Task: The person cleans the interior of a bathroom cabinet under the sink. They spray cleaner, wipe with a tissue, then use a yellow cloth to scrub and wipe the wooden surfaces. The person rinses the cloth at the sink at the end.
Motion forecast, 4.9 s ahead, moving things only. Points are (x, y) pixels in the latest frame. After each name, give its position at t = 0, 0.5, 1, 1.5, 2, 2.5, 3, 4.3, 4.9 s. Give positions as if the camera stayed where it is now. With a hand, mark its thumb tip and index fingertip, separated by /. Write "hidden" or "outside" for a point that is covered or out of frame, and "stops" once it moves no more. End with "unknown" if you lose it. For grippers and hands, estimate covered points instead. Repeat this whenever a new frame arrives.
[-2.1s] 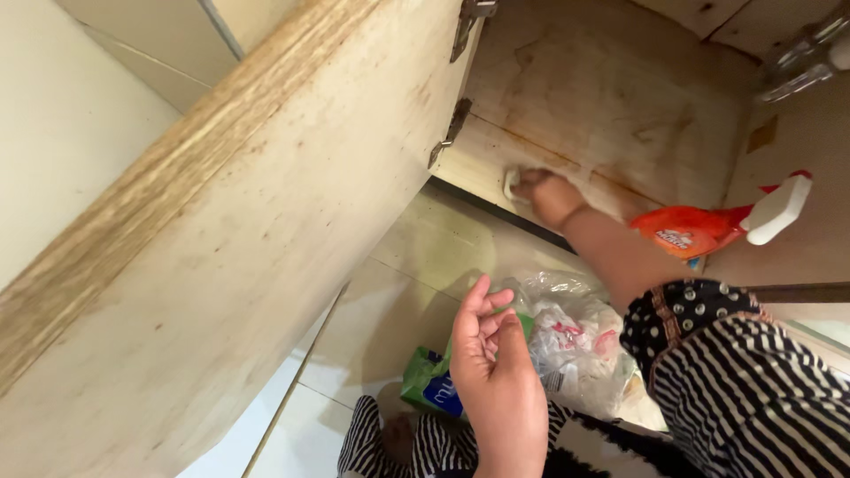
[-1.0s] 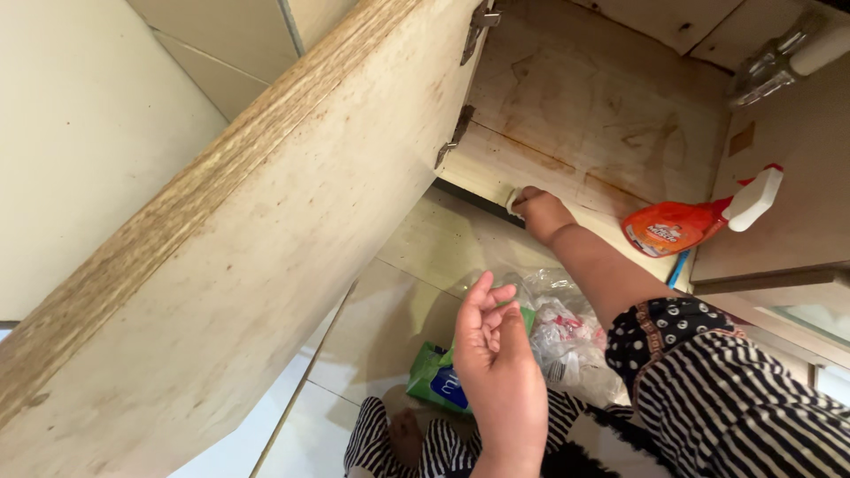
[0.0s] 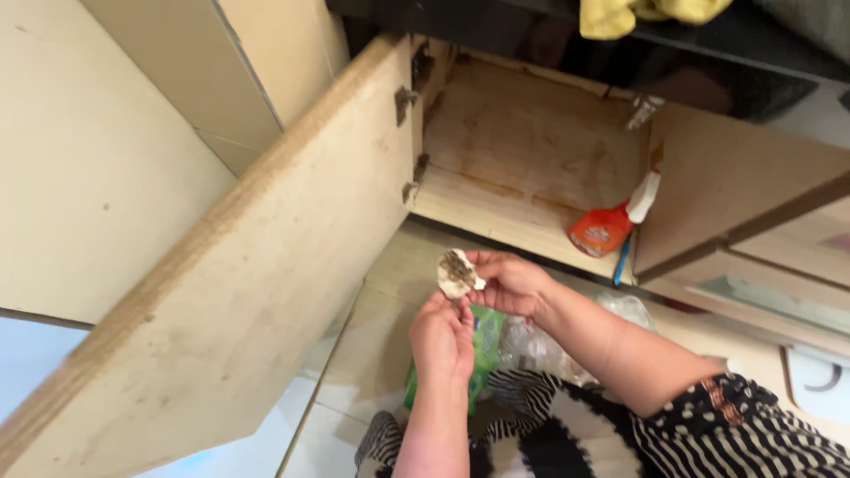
crumpled white tissue: (457, 274) (577, 251) (610, 334) (575, 356) hidden hidden hidden hidden hidden
green tissue pack: (481, 348) (481, 348) (481, 348) (481, 348) (481, 348) (465, 378) (527, 342) outside outside
left hand: (460, 313)/(457, 277) (542, 346)/(519, 317) (530, 328)/(516, 308) (544, 326)/(540, 312) (480, 336)/(434, 288) (428, 380)/(427, 353) (438, 338)/(435, 325) outside outside
right hand: (469, 269)/(450, 263) (597, 252)/(586, 240) (632, 335)/(624, 326) (576, 345)/(575, 349) (645, 359)/(635, 351) (614, 336)/(600, 304) outside outside outside

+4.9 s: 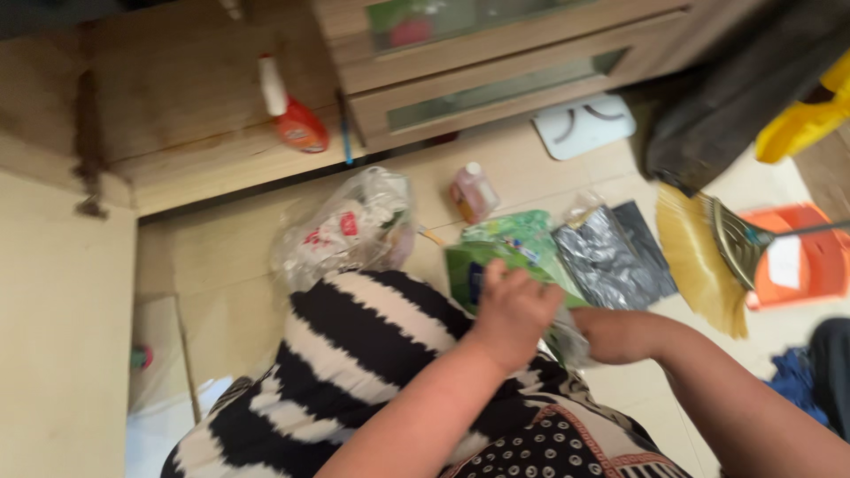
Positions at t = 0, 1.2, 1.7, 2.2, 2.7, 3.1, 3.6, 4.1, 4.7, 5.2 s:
green tissue pack: (494, 279) (490, 310) (497, 304) (509, 302) (494, 260) (479, 240) (383, 225) outside outside outside
left hand: (535, 309)/(548, 302) (559, 333)/(560, 337) (556, 329)/(557, 331) (569, 317)/(570, 321) (532, 262)/(536, 263) (504, 220)/(509, 220) (378, 199)/(377, 194) outside outside outside
right hand: (576, 352)/(560, 345) (498, 327)/(483, 312) (493, 331)/(480, 316) (504, 319)/(493, 305) (496, 266)/(490, 252) (468, 247)/(464, 235) (374, 234)/(369, 222) (181, 441)/(171, 433) outside outside

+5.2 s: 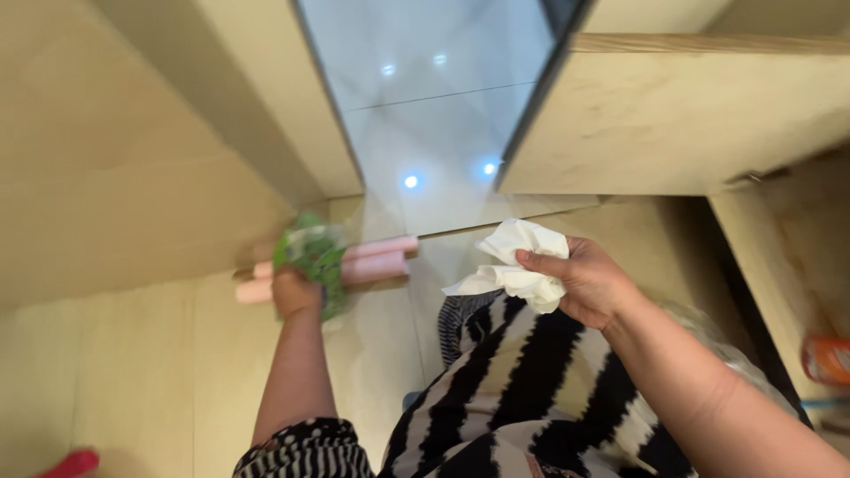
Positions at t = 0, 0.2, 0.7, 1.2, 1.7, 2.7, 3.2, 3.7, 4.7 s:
orange spray bottle: (829, 358) (829, 358) (829, 358) (829, 358) outside (800, 265) (811, 261) (838, 312) (839, 331)
crumpled white tissue: (521, 266) (553, 284) (712, 349) (747, 318) (746, 256) (757, 262) (760, 261) stops
green tissue pack: (311, 259) (273, 308) hidden hidden hidden hidden hidden hidden hidden
left hand: (309, 271)/(302, 268) (411, 231)/(397, 227) (717, 356)/(710, 331) (755, 321)/(748, 304) (754, 256)/(739, 243) (761, 260)/(748, 252) (765, 257)/(751, 250) (768, 258)/(756, 251) (760, 262)/(748, 252)
right hand: (522, 254)/(511, 251) (555, 277)/(546, 269) (733, 365)/(731, 332) (818, 367)/(840, 360) outside (823, 207)/(831, 207) outside outside outside

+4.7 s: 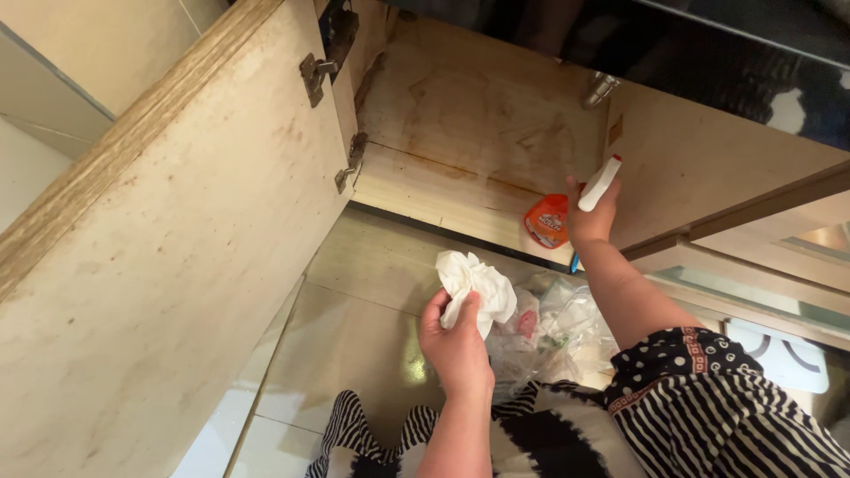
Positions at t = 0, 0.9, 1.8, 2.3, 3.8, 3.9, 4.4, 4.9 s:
crumpled white tissue: (477, 288) (467, 231) (414, 181) (509, 147) hidden hidden (397, 183) (441, 214)
left hand: (472, 294)/(456, 283) (461, 298)/(405, 283) (446, 329)/(417, 309) (428, 360)/(402, 345) (374, 256)/(342, 228) (375, 260)/(343, 232) (394, 278)/(371, 244) (399, 301)/(369, 255)
right hand: (571, 179)/(602, 174) (479, 235)/(485, 233) (428, 187)/(415, 179) (509, 142)/(516, 141) (390, 144)/(388, 143) (387, 146)/(381, 151) (411, 196)/(396, 188) (449, 214)/(437, 204)

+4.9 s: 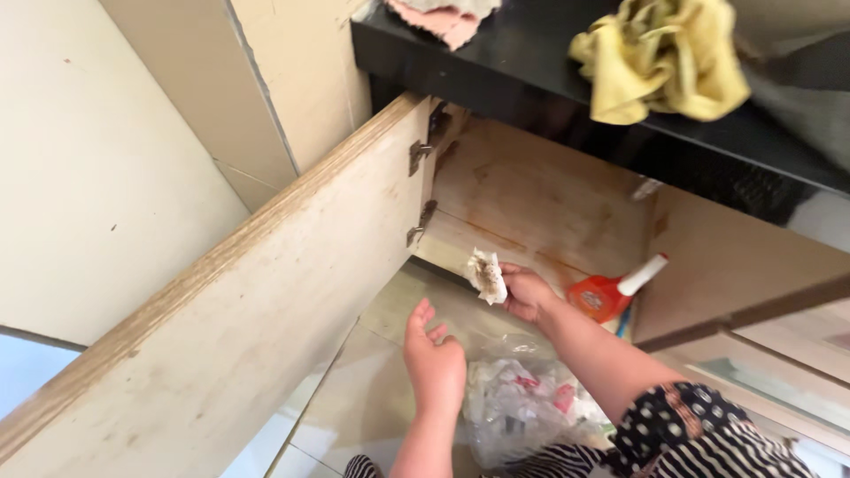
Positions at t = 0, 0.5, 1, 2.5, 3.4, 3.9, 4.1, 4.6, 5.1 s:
crumpled white tissue: (486, 276) (504, 338) (523, 337) hidden (456, 215) (441, 244) (442, 247) (429, 247) (434, 256)
left hand: (450, 343)/(427, 302) (491, 408)/(461, 361) (481, 398)/(459, 358) (441, 322)/(436, 296) (459, 332)/(457, 308) (433, 306)/(416, 270) (444, 313)/(429, 277) (456, 319)/(444, 282) (451, 329)/(445, 293)
right hand: (494, 277)/(483, 267) (517, 333)/(500, 322) (527, 344)/(518, 323) (434, 202)/(429, 197) (464, 219)/(456, 212) (452, 253)/(434, 251) (452, 254)/(437, 246) (449, 263)/(431, 255) (443, 272)/(431, 261)

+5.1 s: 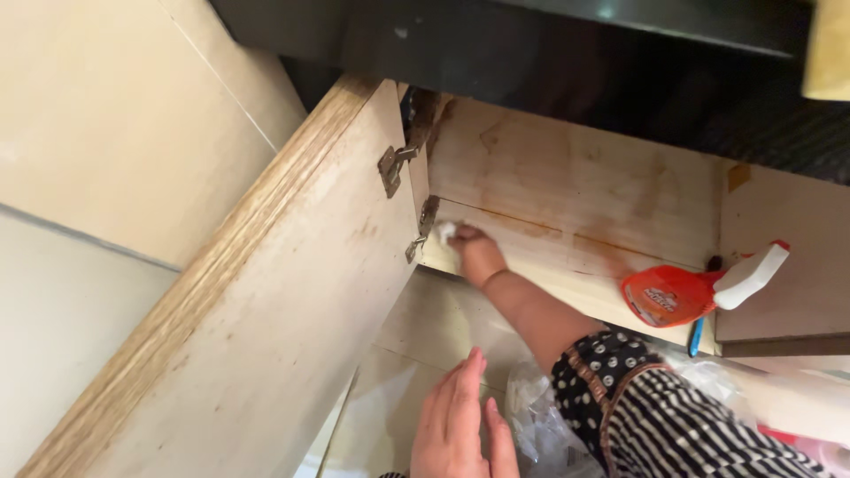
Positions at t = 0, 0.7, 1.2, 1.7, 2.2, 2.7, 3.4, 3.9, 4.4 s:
orange spray bottle: (680, 292) (680, 292) (680, 292) (680, 292) (680, 292) (680, 292) (667, 279) (661, 279) (657, 265)
crumpled white tissue: (448, 232) (524, 299) (548, 393) (521, 362) (515, 356) (510, 351) (504, 340) (525, 329) (533, 333)
left hand: (484, 406)/(470, 352) (496, 424)/(447, 350) (553, 473)/(538, 374) (546, 402)/(456, 362) (515, 387)/(427, 372) (502, 371)/(428, 365) (503, 371)/(434, 352) (522, 360)/(455, 340) (530, 366)/(462, 340)
right hand: (462, 253)/(445, 239) (531, 300)/(510, 282) (554, 368)/(528, 364) (538, 375)/(533, 362) (541, 395)/(528, 367) (527, 399)/(530, 353) (682, 280)/(716, 249) (665, 220)/(666, 213) (666, 203)/(672, 200)

